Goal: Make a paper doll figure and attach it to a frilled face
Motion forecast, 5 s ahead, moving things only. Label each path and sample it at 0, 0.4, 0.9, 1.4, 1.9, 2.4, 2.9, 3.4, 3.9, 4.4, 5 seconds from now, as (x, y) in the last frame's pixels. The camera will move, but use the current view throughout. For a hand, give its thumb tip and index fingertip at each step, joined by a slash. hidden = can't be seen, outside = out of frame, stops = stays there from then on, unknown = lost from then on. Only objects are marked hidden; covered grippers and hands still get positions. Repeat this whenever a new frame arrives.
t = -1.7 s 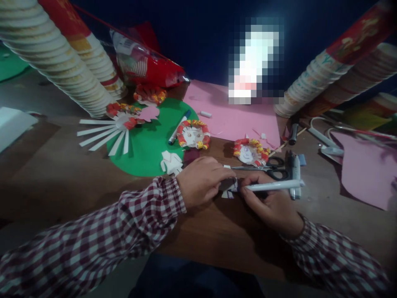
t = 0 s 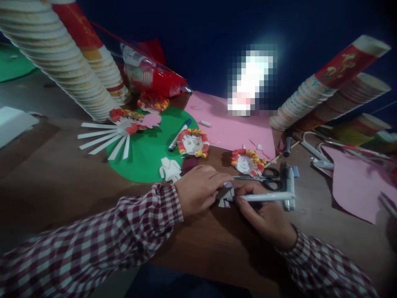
white marker with purple tip: (265, 197) (265, 197) (265, 197) (265, 196) (266, 196) (265, 197) (266, 197) (265, 197) (264, 198) (276, 191) (271, 195)
left hand: (215, 191)/(232, 181) (215, 191)/(232, 180) (215, 192)/(232, 180) (215, 193)/(232, 180) (217, 195)/(232, 182) (215, 195)/(232, 182) (216, 195)/(231, 182) (216, 195)/(232, 182) (216, 195)/(231, 182) (220, 191)/(231, 186) (219, 191)/(224, 189)
right hand: (238, 198)/(238, 200) (238, 199)/(240, 200) (238, 199)/(238, 200) (238, 198)/(240, 201) (238, 199)/(240, 200) (238, 199)/(239, 201) (239, 200)/(240, 202) (239, 201)/(240, 202) (240, 203)/(241, 206) (250, 191)/(252, 193) (248, 196)/(248, 199)

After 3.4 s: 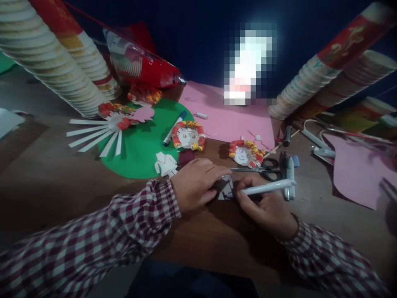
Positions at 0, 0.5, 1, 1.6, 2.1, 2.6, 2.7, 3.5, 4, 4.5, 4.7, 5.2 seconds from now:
white marker with purple tip: (264, 188) (263, 189) (276, 182) (270, 186) (276, 184) (282, 178) (282, 178) (283, 178) (283, 178) (282, 177) (280, 177) (277, 180)
left hand: (214, 188)/(229, 175) (214, 188)/(229, 175) (217, 184)/(229, 178) (217, 184)/(222, 182) (215, 189)/(217, 184) (220, 189)/(216, 188) (219, 188)/(216, 186) (215, 185)/(214, 184) (215, 185)/(215, 183) (216, 186)/(216, 182) (215, 185)/(218, 182) (215, 179)/(218, 181)
right hand: (238, 193)/(238, 194) (238, 195)/(239, 198) (249, 183)/(250, 184) (246, 187)/(246, 191) (249, 185)/(251, 188) (262, 187)/(260, 187) (258, 176)/(259, 180) (255, 181)/(256, 181) (257, 179)/(256, 183) (257, 180)/(256, 182) (257, 179)/(256, 181) (252, 180)/(252, 183)

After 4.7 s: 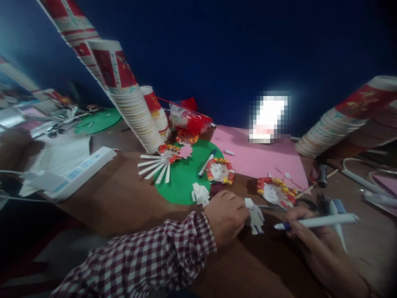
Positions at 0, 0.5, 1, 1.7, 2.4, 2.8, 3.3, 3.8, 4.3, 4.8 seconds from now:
white marker with purple tip: (316, 222) (313, 224) (301, 227) (301, 230) stops
right hand: (289, 220)/(289, 222) (284, 220)/(285, 224) (271, 225)/(272, 227) (270, 229)/(271, 229) stops

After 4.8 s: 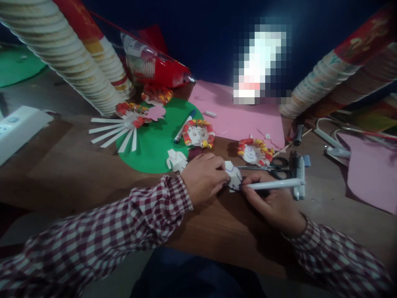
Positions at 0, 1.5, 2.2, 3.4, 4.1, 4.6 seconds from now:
white marker with purple tip: (272, 185) (272, 185) (274, 184) (274, 184) (274, 183) (290, 175)
left hand: (225, 182)/(226, 181) (225, 182)/(226, 181) (224, 181)/(227, 181) (223, 182)/(226, 182) (224, 181)/(227, 181) (228, 174)/(233, 171)
right hand: (244, 187)/(244, 188) (244, 189)/(243, 189) (245, 188)/(246, 190) (246, 188)/(247, 190) (246, 188)/(248, 190) (264, 174)/(263, 177)

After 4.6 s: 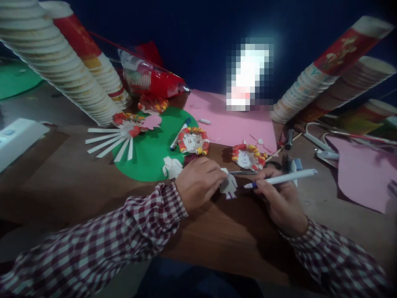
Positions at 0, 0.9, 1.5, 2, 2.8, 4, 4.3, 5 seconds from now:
white marker with purple tip: (280, 179) (269, 180) (271, 182) (265, 182) (266, 173) (258, 175) stops
left hand: (223, 180)/(228, 177) (222, 178)/(225, 173) (219, 176)/(225, 176) (219, 178)/(223, 179) (217, 176)/(223, 176) stops
right hand: (257, 179)/(256, 181) (243, 184)/(243, 189) (246, 183)/(244, 182) (241, 185)/(241, 186) (243, 175)/(243, 177) (234, 177)/(234, 179) stops

